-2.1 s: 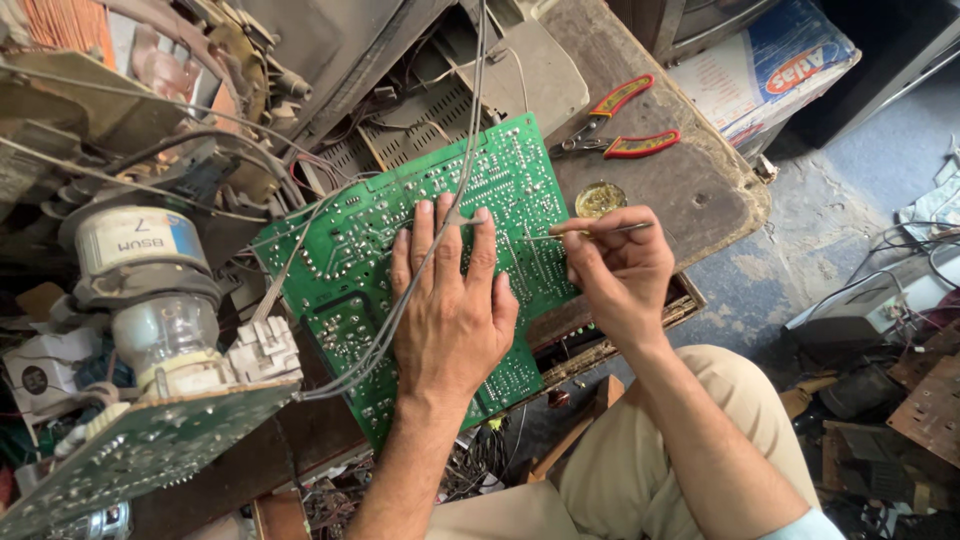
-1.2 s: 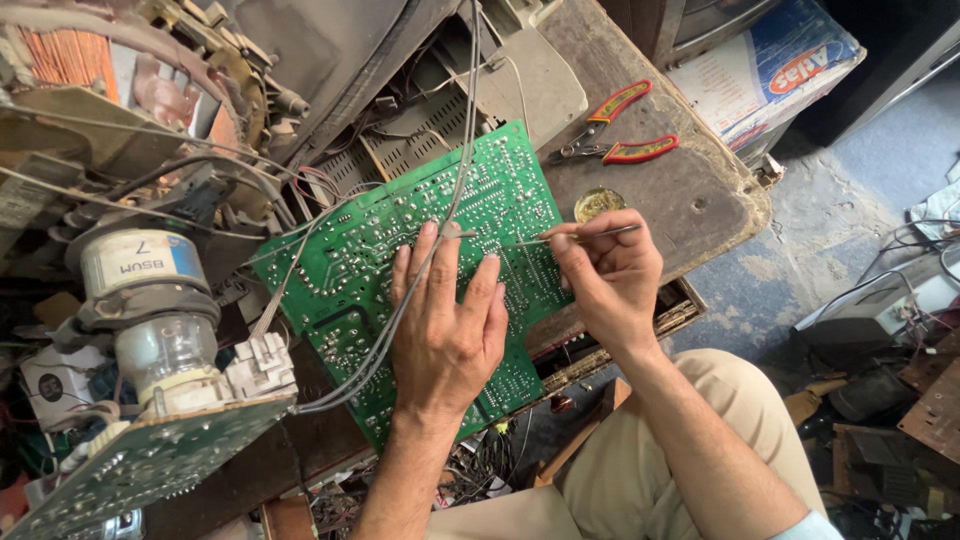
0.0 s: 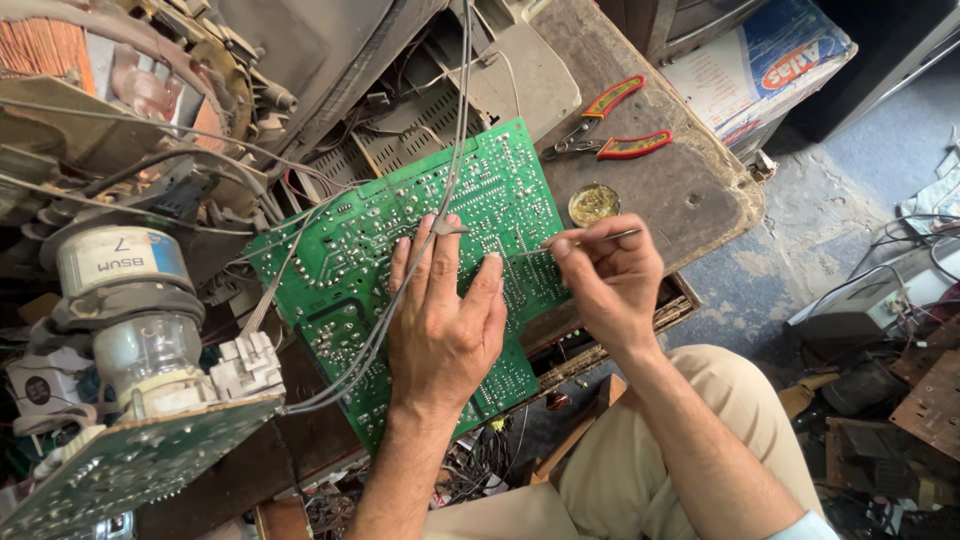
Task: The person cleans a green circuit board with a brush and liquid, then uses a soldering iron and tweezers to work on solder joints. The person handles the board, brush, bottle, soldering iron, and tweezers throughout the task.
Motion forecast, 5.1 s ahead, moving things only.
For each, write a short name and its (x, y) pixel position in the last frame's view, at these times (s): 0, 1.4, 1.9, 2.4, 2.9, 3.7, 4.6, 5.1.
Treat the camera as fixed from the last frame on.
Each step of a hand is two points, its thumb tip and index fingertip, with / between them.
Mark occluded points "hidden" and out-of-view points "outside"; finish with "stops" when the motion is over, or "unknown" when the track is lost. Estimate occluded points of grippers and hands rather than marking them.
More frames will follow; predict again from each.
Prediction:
large green circuit board: (413, 282) (413, 279) (412, 280) (412, 280) (412, 280) (404, 269) stops
thin metal probe tool: (576, 243) (584, 254) (584, 253) (583, 256) (581, 254) (726, 314) (770, 300) (773, 306)
right hand: (565, 246)/(590, 236) (572, 259)/(596, 249) (575, 255)/(599, 245) (573, 256)/(597, 248) (571, 256)/(594, 244) (701, 337)/(700, 315) (760, 292)/(752, 290) (762, 297)/(757, 298)

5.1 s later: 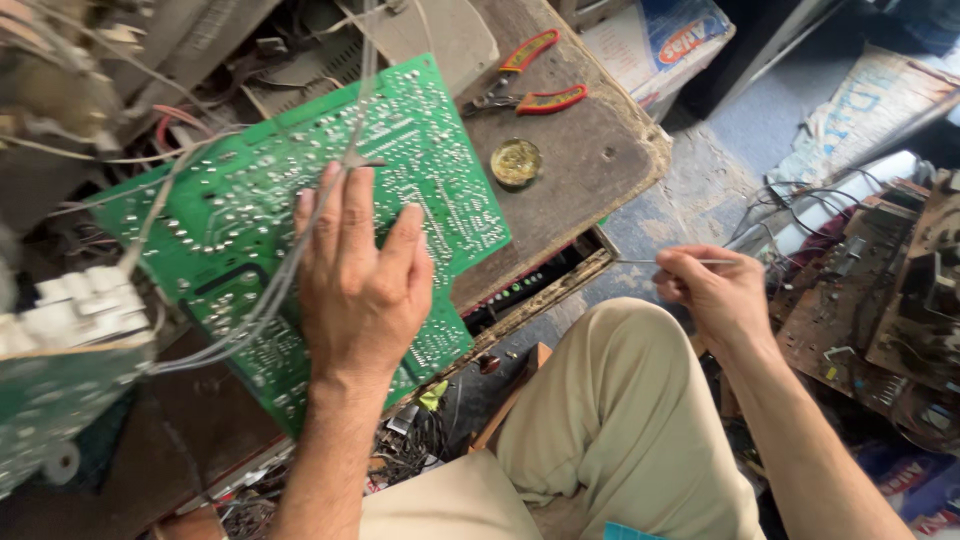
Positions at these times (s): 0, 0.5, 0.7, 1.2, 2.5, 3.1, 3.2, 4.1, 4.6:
large green circuit board: (318, 235) (331, 240) (326, 241) (325, 242) (323, 242) (322, 242) (322, 242) (355, 232) (355, 232)
thin metal probe tool: (678, 262) (567, 174) (516, 213) (520, 227) (493, 224) (494, 217) (495, 216) hidden hidden
left hand: (417, 233)/(414, 203) (419, 235)/(412, 202) (416, 237)/(411, 204) (416, 236)/(411, 205) (415, 238)/(409, 204) (413, 238)/(407, 204) (414, 238)/(408, 204) (366, 357)/(348, 326) outside
right hand: (669, 255)/(664, 257) (558, 180)/(560, 164) (506, 219)/(533, 180) (506, 226)/(555, 176) (492, 223)/(533, 176) (489, 216)/(531, 172) (490, 216)/(529, 172) (508, 307)/(512, 288) (520, 296)/(520, 288)

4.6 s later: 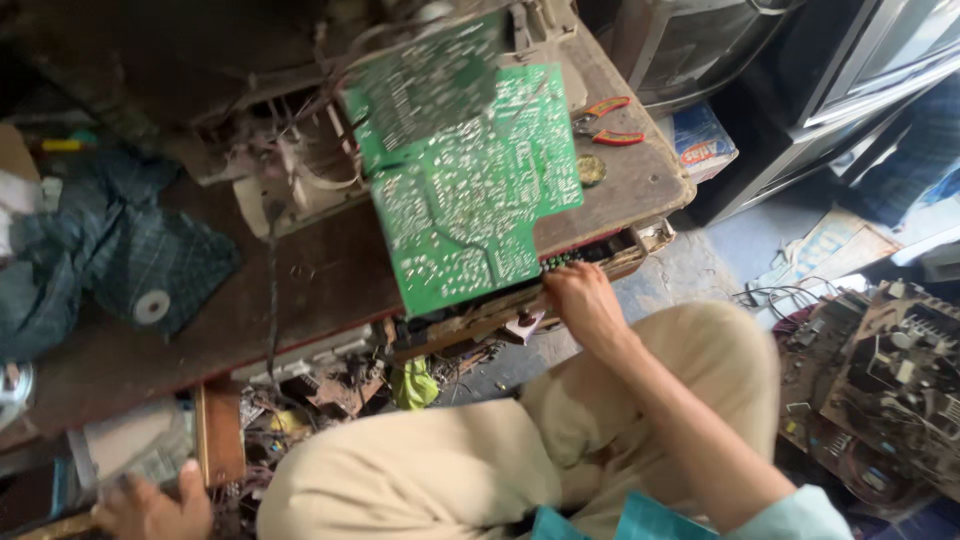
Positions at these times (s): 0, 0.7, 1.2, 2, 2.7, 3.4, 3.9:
worn wooden drawer of tools: (528, 297) (528, 297) (528, 297) (528, 297) (528, 297) (525, 315) (544, 359)
wooden drawer with plastic boxes: (98, 457) (62, 485) (72, 480) (65, 490) (29, 489) (131, 424) (131, 424)
left hand: (199, 448)/(114, 458) (225, 458)/(107, 473) (216, 456)/(105, 494) (211, 458)/(141, 476) (216, 455)/(98, 466) (418, 394)/(417, 376) (366, 490)/(351, 481)
right hand: (549, 297)/(550, 291) (540, 294)/(552, 279) (533, 292)/(546, 279) (540, 294)/(528, 283) (420, 402)/(393, 371) (592, 327)/(583, 307) (596, 396)/(577, 375)

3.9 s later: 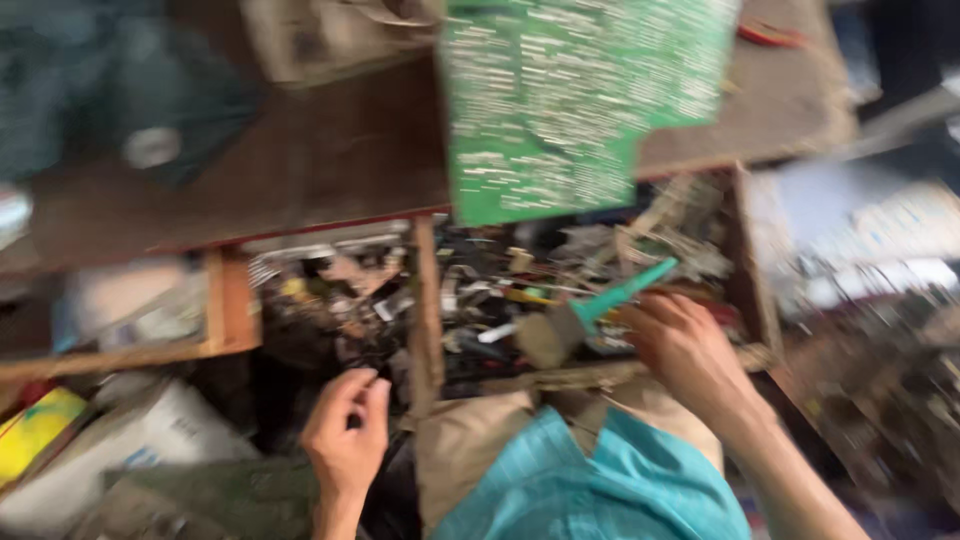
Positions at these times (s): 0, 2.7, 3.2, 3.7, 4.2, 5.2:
clear plastic bottle: hidden (188, 418) (385, 381) (568, 301) (594, 280) (581, 282)
beige bottle cap: hidden hidden (328, 423) (657, 350) (741, 277) (703, 257)
yellow toothbrush: hidden (866, 259) (709, 243) (625, 278) hidden hidden
left hand: (377, 383)/(363, 372) (221, 439)/(146, 416) (378, 401)/(311, 359) (622, 336)/(604, 320) (572, 311)/(558, 246) (565, 309)/(551, 260)
right hand: (637, 344)/(622, 317) outside (782, 256)/(782, 237) (620, 360)/(626, 302) (707, 269)/(705, 239) (674, 275)/(665, 227)

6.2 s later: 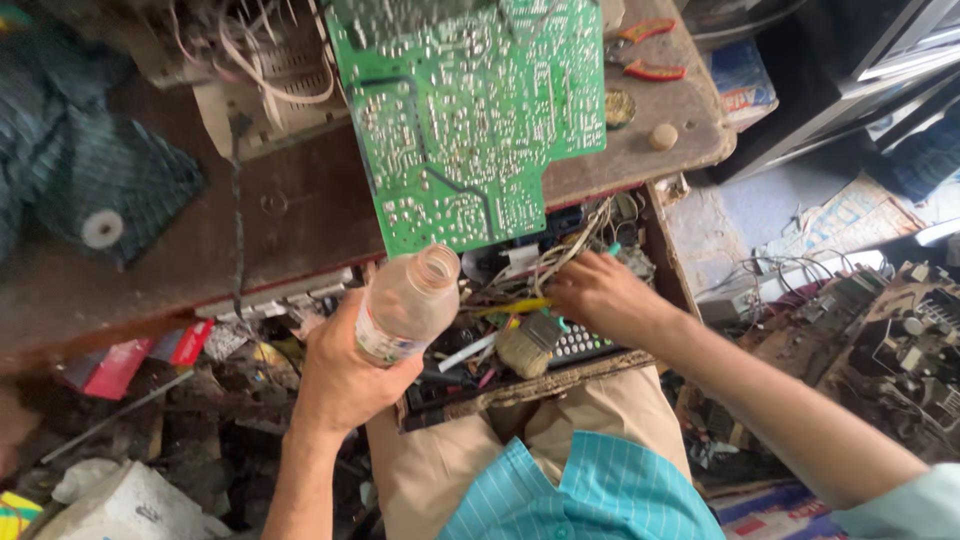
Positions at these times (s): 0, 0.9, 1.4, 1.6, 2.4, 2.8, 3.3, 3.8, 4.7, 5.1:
large green circuit board: (468, 108) (468, 108) (468, 108) (468, 108) (468, 108) (468, 108) (468, 108) (468, 108) (487, 109) (489, 106)
clear plastic bottle: (399, 315) (444, 219) (438, 224) (430, 223) (398, 217) (369, 258) (92, 179) stops
yellow toothbrush: (518, 306) (645, 197) (569, 218) (559, 215) (538, 214) (629, 186) (628, 81) (597, 105) (570, 147) (541, 163)
left hand: (420, 347)/(394, 288) (391, 236)/(389, 181) (350, 206)/(370, 169) (341, 191)/(362, 168) (344, 203)/(338, 174) (362, 284)/(332, 236) (193, 185)/(95, 158) (198, 217)/(52, 204) (405, 276)/(360, 221) (403, 274)/(362, 215)
right hand: (558, 316)/(551, 299) (726, 201)/(721, 167) (622, 230)/(609, 197) (626, 225)/(612, 195) (614, 230)/(597, 203) (699, 152)/(689, 161) (697, 98)/(691, 97) (643, 150)/(632, 132) (581, 206)/(589, 173) (563, 212)/(569, 178)

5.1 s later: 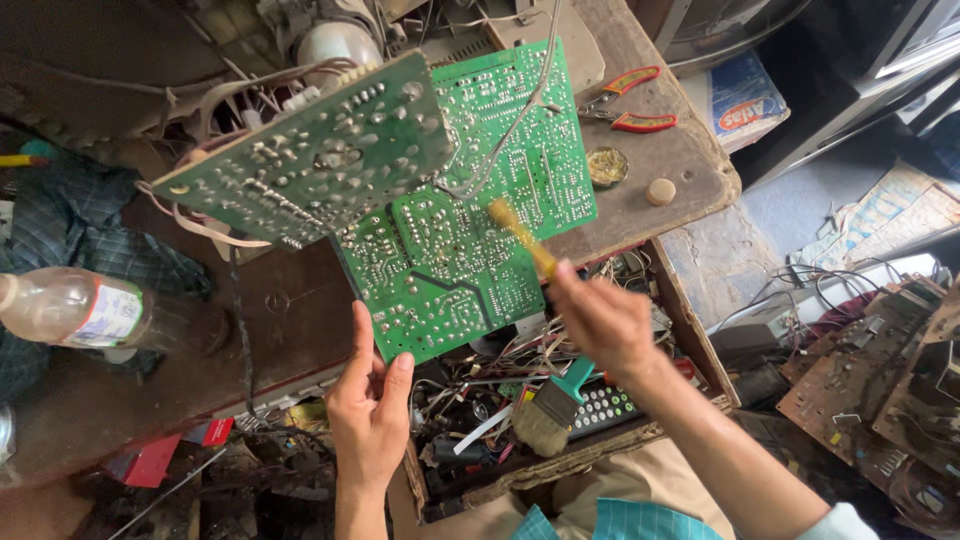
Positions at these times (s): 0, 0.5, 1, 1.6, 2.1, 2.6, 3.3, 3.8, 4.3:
large green circuit board: (461, 210) (461, 210) (461, 209) (454, 212) (452, 214) (450, 214) (439, 210) (432, 217) (456, 213)
yellow toothbrush: (528, 243) (549, 259) (557, 191) (534, 242) (582, 207) (579, 158) (381, 221) (528, 222) (555, 175)
right hand: (562, 275)/(562, 244) (579, 291)/(575, 264) (592, 242)/(589, 212) (569, 284)/(565, 254) (581, 281)/(578, 260) (580, 235)/(568, 213) (471, 226)/(439, 205) (568, 248)/(559, 223) (580, 241)/(576, 209)

